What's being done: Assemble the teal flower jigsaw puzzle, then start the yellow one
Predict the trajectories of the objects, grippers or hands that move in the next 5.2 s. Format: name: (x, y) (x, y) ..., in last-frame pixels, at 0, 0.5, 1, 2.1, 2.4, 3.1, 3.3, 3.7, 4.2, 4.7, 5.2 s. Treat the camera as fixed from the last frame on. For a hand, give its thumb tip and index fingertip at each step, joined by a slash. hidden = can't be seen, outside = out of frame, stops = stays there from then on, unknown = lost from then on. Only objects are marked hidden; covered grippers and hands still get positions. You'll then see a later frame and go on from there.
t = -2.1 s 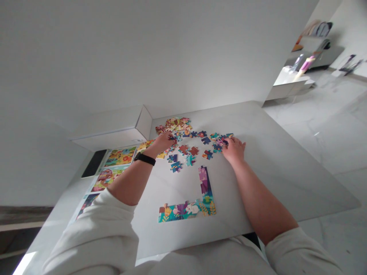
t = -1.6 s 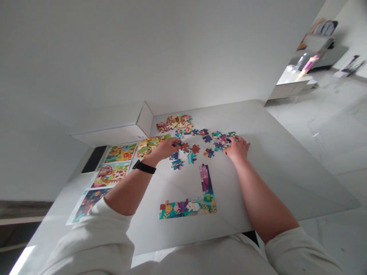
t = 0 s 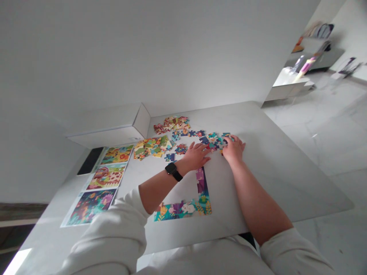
dark teal corner puzzle piece: hidden hidden hidden hidden hidden hidden hidden (198, 135) (168, 156) (171, 167) (186, 175)
left hand: (208, 158)/(211, 152) (208, 159)/(211, 151) (214, 160)/(217, 156) (214, 148)/(216, 142) (216, 155)/(219, 153) (211, 139)/(213, 136) (209, 136)/(211, 134) (190, 139)/(191, 143) (160, 161)/(161, 165) (174, 165)/(174, 168) (175, 172)/(179, 174)
right hand: (227, 147)/(222, 139) (229, 148)/(229, 139) (241, 146)/(240, 139) (240, 146)/(236, 140) (233, 146)/(226, 141) (226, 147)/(223, 143) (225, 145)/(223, 142) (211, 158)/(207, 155) (206, 161)/(206, 160) (197, 152)/(199, 152) (184, 177)/(185, 170)

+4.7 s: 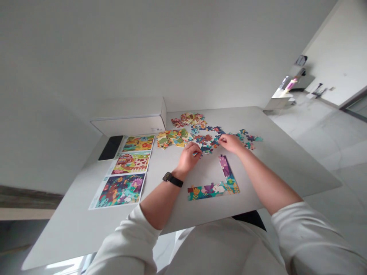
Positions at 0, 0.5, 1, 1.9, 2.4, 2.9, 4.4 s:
dark teal corner puzzle piece: (197, 154) (212, 161) (220, 144) (220, 154) stops
left hand: (199, 152)/(200, 154) (201, 158)/(206, 160) (206, 159)/(208, 153) (230, 202)/(229, 178) (230, 201)/(229, 178) (222, 178)/(222, 165) (197, 160)/(195, 155)
right hand: (217, 143)/(217, 144) (213, 161)/(210, 157) (220, 146)/(220, 143) (221, 155)/(220, 152) (222, 157)/(221, 154) (222, 157)/(221, 154) (223, 151)/(220, 150)

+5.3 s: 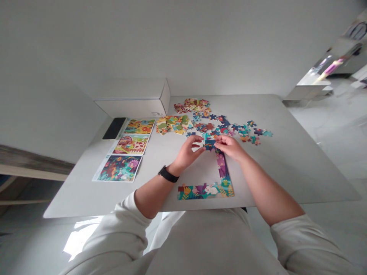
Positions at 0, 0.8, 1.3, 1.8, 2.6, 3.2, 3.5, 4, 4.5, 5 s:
dark edge puzzle piece with yellow marks: (251, 124) (251, 124) (251, 124) (251, 124) (251, 124) (254, 122) (255, 121) (253, 122) (222, 131) (208, 146)
left hand: (206, 148)/(202, 141) (208, 153)/(210, 149) (207, 154)/(211, 151) (205, 154)/(210, 152) (204, 158)/(209, 153) (196, 146)/(200, 140) (196, 146)/(199, 141) (196, 147)/(199, 138) (196, 145)/(200, 138) (203, 151)/(204, 143)
right hand: (213, 145)/(214, 143) (221, 143)/(219, 141) (219, 149)/(216, 150) (218, 151)/(215, 152) (216, 150)/(214, 152) (258, 121)/(258, 118) (251, 126)/(254, 123) (252, 126)/(254, 125) (222, 131)/(226, 133) (207, 145)/(209, 144)

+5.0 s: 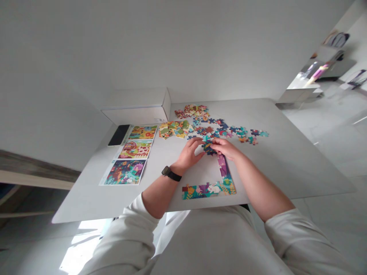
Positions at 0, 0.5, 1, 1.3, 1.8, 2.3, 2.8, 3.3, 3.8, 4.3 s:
partly assembled teal puzzle border: (215, 189) (215, 189) (215, 189) (215, 189) (215, 189) (215, 189) (215, 189) (216, 187) (219, 186) (229, 184)
dark teal corner puzzle piece: (219, 150) (219, 150) (219, 150) (219, 150) (219, 150) (219, 150) (219, 150) (219, 148) (222, 147) (231, 146)
navy and teal edge puzzle piece: (211, 151) (211, 151) (211, 151) (211, 151) (211, 151) (211, 151) (211, 151) (212, 149) (215, 149) (224, 148)
dark edge puzzle piece with yellow marks: (209, 147) (201, 147) (202, 152) (203, 151) (204, 151) (202, 151) (204, 152) (204, 152) (207, 151) (215, 149)
left hand: (204, 152)/(205, 144) (199, 152)/(202, 145) (200, 156)/(204, 152) (200, 156)/(205, 152) (199, 153)/(204, 149) (199, 154)/(200, 150) (190, 178)/(193, 161) (187, 191)/(190, 175) (190, 189)/(192, 174) (202, 186)/(206, 171)
right hand: (208, 146)/(210, 146) (217, 141)/(216, 139) (215, 145)/(212, 143) (214, 146)/(211, 144) (211, 150)/(207, 147) (207, 154)/(204, 152) (222, 160)/(215, 150) (224, 179)/(214, 157) (227, 176)/(217, 156) (237, 173)/(227, 154)

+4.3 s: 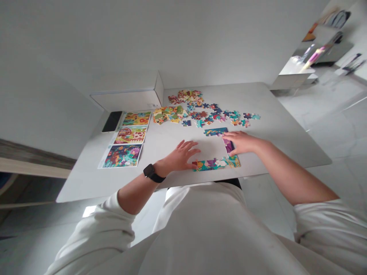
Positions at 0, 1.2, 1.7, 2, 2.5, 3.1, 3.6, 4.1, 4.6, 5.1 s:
dark blue edge puzzle piece: (186, 123) (190, 130) (191, 134) (191, 134) (198, 134) (201, 134) (202, 134) (188, 136) stops
left hand: (196, 166)/(200, 152) (184, 133)/(189, 129) (188, 136)/(190, 129) (188, 138)/(190, 131) (194, 138)/(197, 131) (198, 137)/(201, 135) (198, 137)/(202, 135) (185, 138)/(189, 135) (183, 137)/(188, 135) (186, 131)/(188, 132)
right hand: (229, 154)/(220, 138) (212, 126)/(208, 127) (212, 127)/(208, 128) (211, 127)/(207, 129) (210, 128)/(207, 130) (210, 130)/(206, 131) (210, 130)/(206, 132) (211, 129)/(208, 130) (214, 127)/(211, 128) (218, 124)/(215, 125)

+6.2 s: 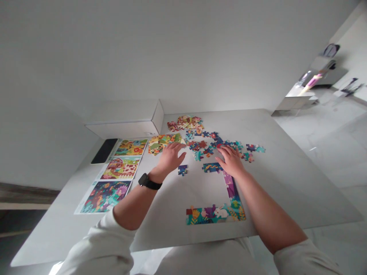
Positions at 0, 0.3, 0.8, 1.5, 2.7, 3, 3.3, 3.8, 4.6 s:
teal patterned puzzle piece: (190, 134) (190, 134) (187, 132) (185, 146) hidden hidden hidden hidden hidden
left hand: (184, 152)/(186, 147) (185, 138)/(185, 131) (186, 135)/(187, 132) (185, 148)/(184, 143) (190, 159)/(192, 153) (188, 157)/(189, 156) (189, 150)/(194, 145) (191, 144)/(195, 142) (193, 150)/(194, 143)

